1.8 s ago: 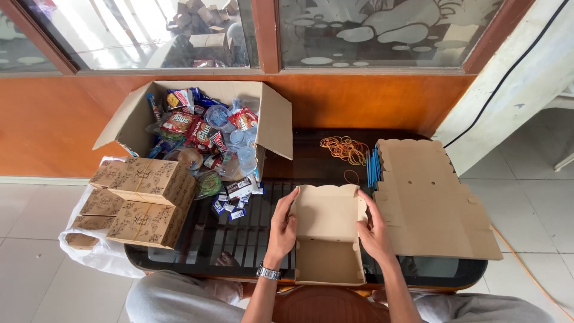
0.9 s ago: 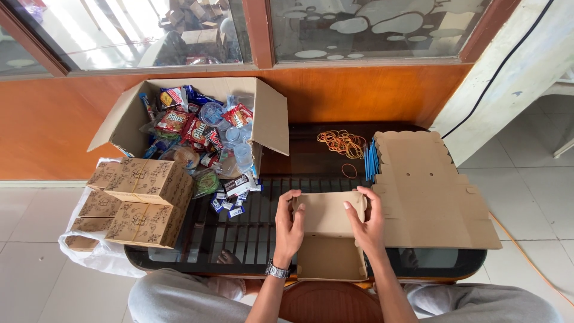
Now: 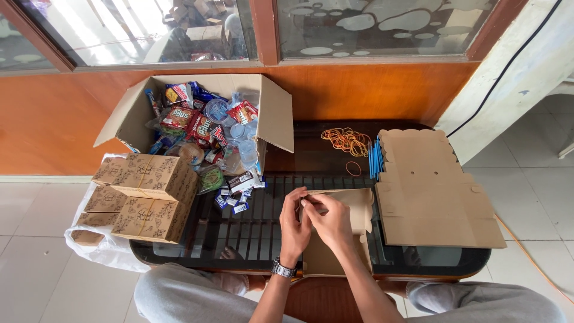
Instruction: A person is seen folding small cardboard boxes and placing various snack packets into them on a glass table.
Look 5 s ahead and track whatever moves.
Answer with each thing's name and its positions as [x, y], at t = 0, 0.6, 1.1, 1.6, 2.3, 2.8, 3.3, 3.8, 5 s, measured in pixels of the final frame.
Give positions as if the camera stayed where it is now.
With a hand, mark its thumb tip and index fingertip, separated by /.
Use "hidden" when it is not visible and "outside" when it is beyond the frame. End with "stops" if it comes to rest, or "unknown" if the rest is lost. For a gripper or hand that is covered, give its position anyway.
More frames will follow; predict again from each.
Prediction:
left hand: [305, 204]/[306, 193] [306, 207]/[305, 197] [298, 201]/[304, 200] [302, 201]/[306, 200] [302, 202]/[308, 202] [305, 204]/[306, 193] [307, 203]/[302, 191] [305, 199]/[302, 191] [364, 202]/[367, 194]
right hand: [303, 202]/[304, 198] [311, 202]/[307, 199] [311, 202]/[308, 201] [308, 204]/[307, 200] [311, 205]/[309, 200] [312, 204]/[312, 198] [314, 212]/[308, 201] [369, 201]/[372, 194] [373, 200]/[367, 198]

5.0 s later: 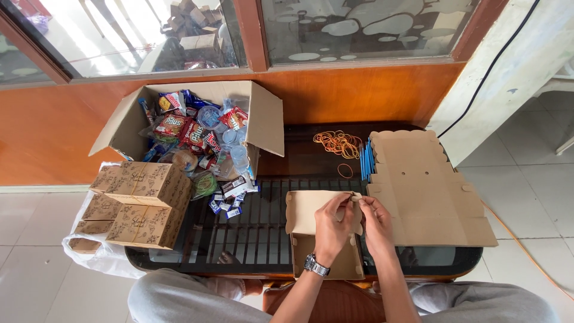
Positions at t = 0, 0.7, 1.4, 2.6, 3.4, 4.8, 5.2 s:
small folding cardboard box: [323, 234] [322, 236] [320, 235] [321, 236] [326, 234] [319, 222] [317, 216]
left hand: [350, 204]/[353, 196] [355, 203]/[354, 198] [348, 203]/[349, 195] [346, 204]/[348, 200] [315, 205]/[313, 193] [305, 214]/[308, 212] [303, 206]/[305, 206]
right hand: [362, 202]/[356, 200] [361, 203]/[354, 202] [352, 203]/[351, 198] [353, 203]/[355, 198] [358, 203]/[359, 200] [328, 215]/[322, 212] [324, 207]/[318, 203]

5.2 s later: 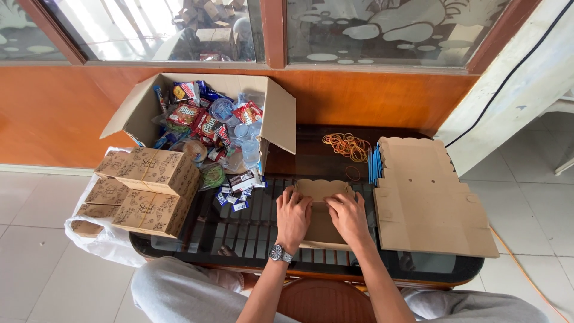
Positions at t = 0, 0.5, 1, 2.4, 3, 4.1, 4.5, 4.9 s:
red Pilus snack packet: [206, 127] [206, 127] [206, 127] [317, 208] [311, 222] [303, 226] stops
left hand: [310, 203]/[311, 203] [263, 191]/[261, 176] [239, 180]/[238, 174] [308, 215]/[312, 198] [295, 223]/[292, 205] [295, 226]/[293, 206] [282, 215]/[279, 201] [249, 191]/[246, 173]
right hand: [329, 206]/[323, 201] [328, 206]/[323, 198] [326, 207]/[328, 195] [327, 217]/[327, 200] [324, 231]/[320, 212] [301, 227]/[299, 219] [304, 229]/[301, 221] [309, 223]/[305, 211]

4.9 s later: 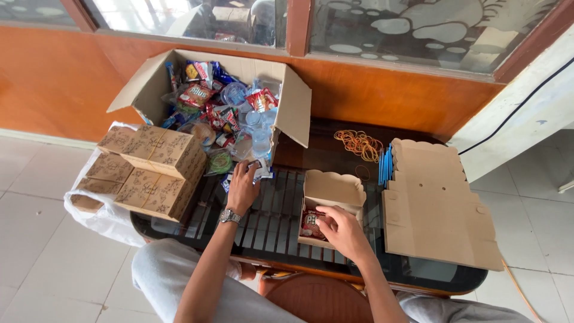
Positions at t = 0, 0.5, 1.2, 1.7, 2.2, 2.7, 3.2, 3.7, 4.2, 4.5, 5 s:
Superco biscuit packet: [255, 167] [257, 171] [286, 182] [321, 199] [314, 219] stops
left hand: [257, 182]/[257, 164] [255, 174]/[263, 168] [280, 194]/[280, 175] [312, 213]/[314, 190] [304, 219]/[306, 198] [303, 219]/[306, 198] [264, 175]/[267, 168] [233, 129]/[239, 125] [232, 129]/[232, 125] [231, 130]/[232, 128] [227, 125]/[229, 126]
right hand: [321, 222]/[317, 210] [329, 209]/[330, 203] [318, 213]/[320, 201] [328, 212]/[331, 194] [319, 226]/[319, 213] [319, 226]/[317, 215] [323, 221]/[320, 209] [315, 229]/[315, 217] stops

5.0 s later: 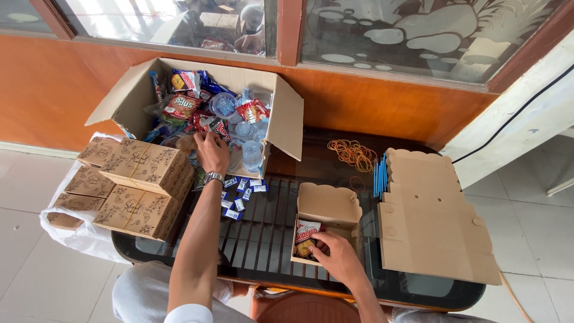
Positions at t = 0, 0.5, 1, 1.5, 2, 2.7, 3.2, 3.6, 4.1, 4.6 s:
blue Goriorio cookie packet: [205, 80] [207, 79] [208, 78] [204, 69] [316, 240] [306, 238] stops
Top chocolate wafer packet: [219, 128] [219, 128] [219, 128] [219, 128] [219, 128] [219, 128] [219, 128] [219, 128] [219, 127] [209, 122]
left hand: [216, 139]/[218, 139] [205, 97]/[212, 87] [204, 85]/[204, 65] [192, 71]/[196, 70] [313, 226]/[318, 218] [294, 232]/[295, 234] [302, 233]/[296, 233] [247, 165]/[250, 167] [235, 136]/[235, 134] [222, 137]/[221, 138]
right hand: [310, 249]/[311, 236] [311, 247]/[310, 238] [312, 242]/[312, 235] [331, 231]/[327, 225] [318, 245]/[319, 224] [306, 237]/[309, 230] [320, 239]/[319, 235] [326, 234]/[326, 230] [320, 239]/[318, 236] [329, 237]/[325, 230]

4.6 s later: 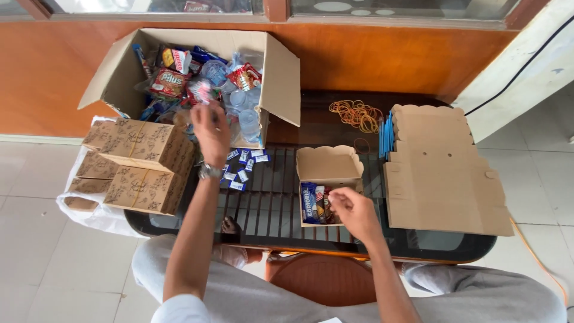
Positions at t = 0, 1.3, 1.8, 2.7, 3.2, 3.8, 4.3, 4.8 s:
Top chocolate wafer packet: [201, 93] [325, 201] stops
small blue and white candy: [237, 186] [237, 186] [240, 187] [242, 196] [298, 201] [313, 204] stops
left hand: [217, 108]/[217, 110] [310, 210]/[304, 198] [251, 197]/[251, 190] [247, 213]/[253, 201] [296, 209]/[306, 192] [300, 205]/[317, 195] [303, 206]/[304, 198] [302, 203]/[302, 196]
right hand: [334, 201]/[330, 195] [324, 201]/[329, 198] [335, 198]/[339, 194] [348, 203]/[348, 193] [347, 203]/[349, 195] [351, 204]/[351, 194] [385, 150]/[384, 149] [386, 145]/[389, 147]

